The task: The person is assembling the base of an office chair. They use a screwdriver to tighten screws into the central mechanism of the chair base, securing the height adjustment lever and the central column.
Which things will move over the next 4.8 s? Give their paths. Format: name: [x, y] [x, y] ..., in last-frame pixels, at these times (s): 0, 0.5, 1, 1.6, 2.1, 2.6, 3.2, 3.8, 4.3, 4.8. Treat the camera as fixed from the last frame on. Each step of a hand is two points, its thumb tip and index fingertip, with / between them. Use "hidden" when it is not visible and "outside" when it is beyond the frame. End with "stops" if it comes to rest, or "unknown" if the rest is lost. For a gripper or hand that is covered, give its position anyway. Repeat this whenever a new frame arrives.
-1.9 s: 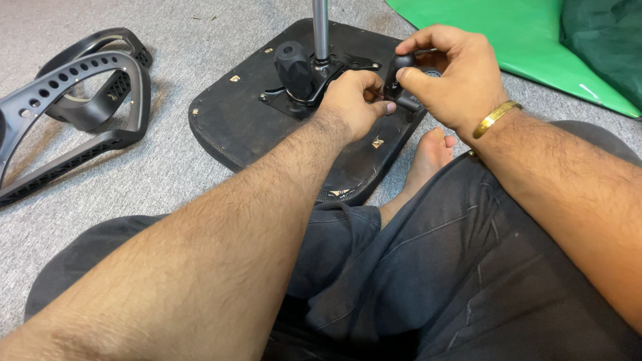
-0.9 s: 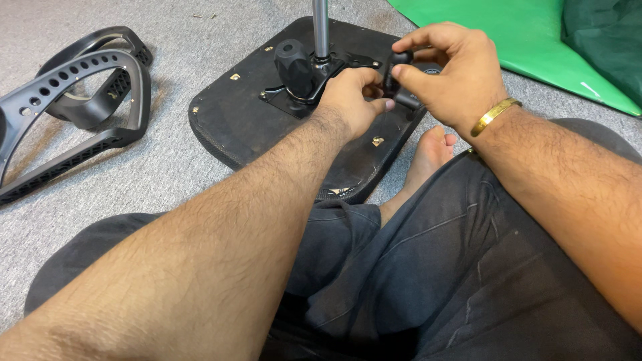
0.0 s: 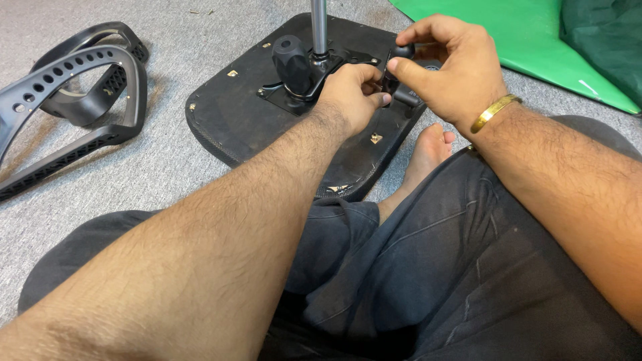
left hand: [389, 99]/[383, 87] [390, 103]/[378, 93] [389, 102]/[378, 95] [388, 100]/[384, 86] [390, 102]/[377, 94] [390, 103]/[383, 90] [392, 101]/[383, 82] [389, 101]/[383, 73] [387, 104]/[378, 92] [391, 103]/[384, 94]
right hand: [395, 65]/[401, 44] [402, 64]/[405, 43] [404, 65]/[403, 41] [401, 68]/[403, 47] [409, 67]/[404, 45] [403, 71]/[405, 47] [403, 63]/[406, 46] [402, 63]/[411, 43] [407, 67]/[410, 42] [397, 70]/[411, 43]

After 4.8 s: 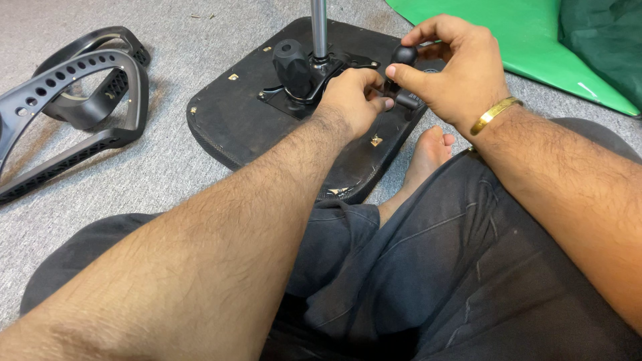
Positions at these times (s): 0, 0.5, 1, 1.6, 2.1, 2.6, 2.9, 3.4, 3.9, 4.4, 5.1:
left hand: [389, 105]/[382, 97] [389, 110]/[377, 93] [386, 110]/[381, 80] [387, 105]/[389, 65] [385, 108]/[382, 86] [385, 116]/[386, 83] [387, 112]/[379, 94] [388, 112]/[379, 97] [388, 112]/[377, 97] [386, 108]/[391, 80] [387, 103]/[388, 74]
right hand: [395, 73]/[408, 47] [393, 74]/[400, 53] [394, 72]/[398, 51] [396, 68]/[395, 40] [401, 66]/[396, 43] [401, 63]/[394, 41] [394, 67]/[398, 44] [391, 69]/[394, 50] [398, 69]/[402, 48] [398, 68]/[404, 46] [396, 67]/[401, 43]

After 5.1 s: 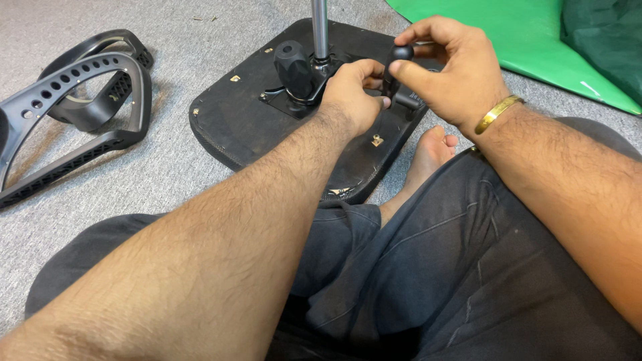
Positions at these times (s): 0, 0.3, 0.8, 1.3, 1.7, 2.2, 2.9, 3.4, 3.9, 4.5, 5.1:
left hand: [387, 103]/[387, 74] [391, 106]/[390, 70] [397, 100]/[395, 65] [392, 107]/[389, 76] [390, 110]/[390, 76] [389, 106]/[388, 75] [392, 113]/[381, 88] [391, 105]/[379, 86] [390, 103]/[388, 71] [390, 111]/[378, 87] [387, 112]/[380, 85]
right hand: [395, 67]/[401, 44] [400, 61]/[398, 38] [401, 58]/[400, 37] [401, 62]/[397, 45] [403, 57]/[399, 39] [404, 59]/[396, 36] [392, 62]/[397, 42] [398, 54]/[399, 41] [396, 56]/[393, 35] [397, 66]/[399, 47] [391, 62]/[393, 41]

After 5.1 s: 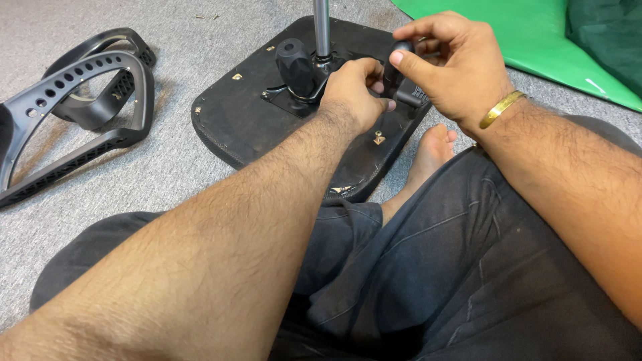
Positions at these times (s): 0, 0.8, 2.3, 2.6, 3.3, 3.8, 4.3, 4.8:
black-handled screwdriver: [392, 75] [394, 75] [387, 82] [383, 77] [405, 63] [403, 70] stops
left hand: [389, 110]/[382, 83] [391, 108]/[384, 77] [390, 111]/[386, 83] [385, 107]/[378, 84] [392, 89]/[395, 66] [393, 94]/[395, 74] stops
right hand: [393, 60]/[395, 39] [403, 56]/[404, 39] [402, 56]/[398, 46] [401, 58]/[400, 38] [404, 51]/[424, 30] [405, 59]/[424, 43] [400, 56]/[421, 39] [398, 57]/[422, 40]

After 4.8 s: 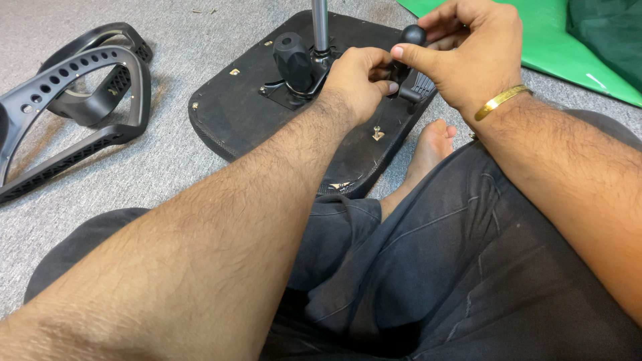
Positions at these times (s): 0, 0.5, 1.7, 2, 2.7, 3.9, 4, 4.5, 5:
black-handled screwdriver: [402, 63] [399, 64] [398, 71] [398, 67] [397, 65] [397, 63] [399, 61] [396, 65] [399, 76]
right hand: [397, 48]/[422, 30] [403, 51]/[418, 30] [397, 55]/[426, 45] [404, 53]/[419, 30] [394, 51]/[404, 23] [404, 53]/[405, 25] [414, 51]/[415, 28] [402, 55]/[410, 33] [411, 42]/[417, 30]

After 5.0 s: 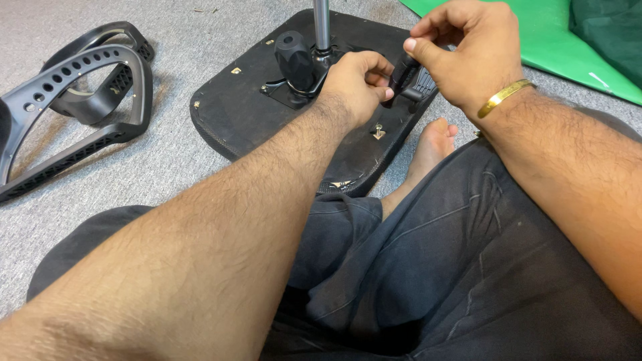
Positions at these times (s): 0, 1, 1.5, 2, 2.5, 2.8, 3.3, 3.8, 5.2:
black-handled screwdriver: [400, 76] [407, 54] [405, 57] stops
left hand: [388, 95]/[391, 77] [389, 78]/[396, 56] [391, 79]/[397, 58] [394, 83]/[396, 61] [393, 85]/[392, 66] [393, 88]/[389, 67] [392, 87]/[388, 66] [392, 89]/[389, 70] [391, 87]/[391, 70]
right hand: [412, 43]/[417, 31] [420, 45]/[424, 15] [413, 46]/[414, 19] [415, 47]/[420, 23] [416, 41]/[412, 15] [411, 46]/[416, 23] [408, 44]/[412, 17] [420, 47]/[412, 29] [413, 45]/[411, 24]

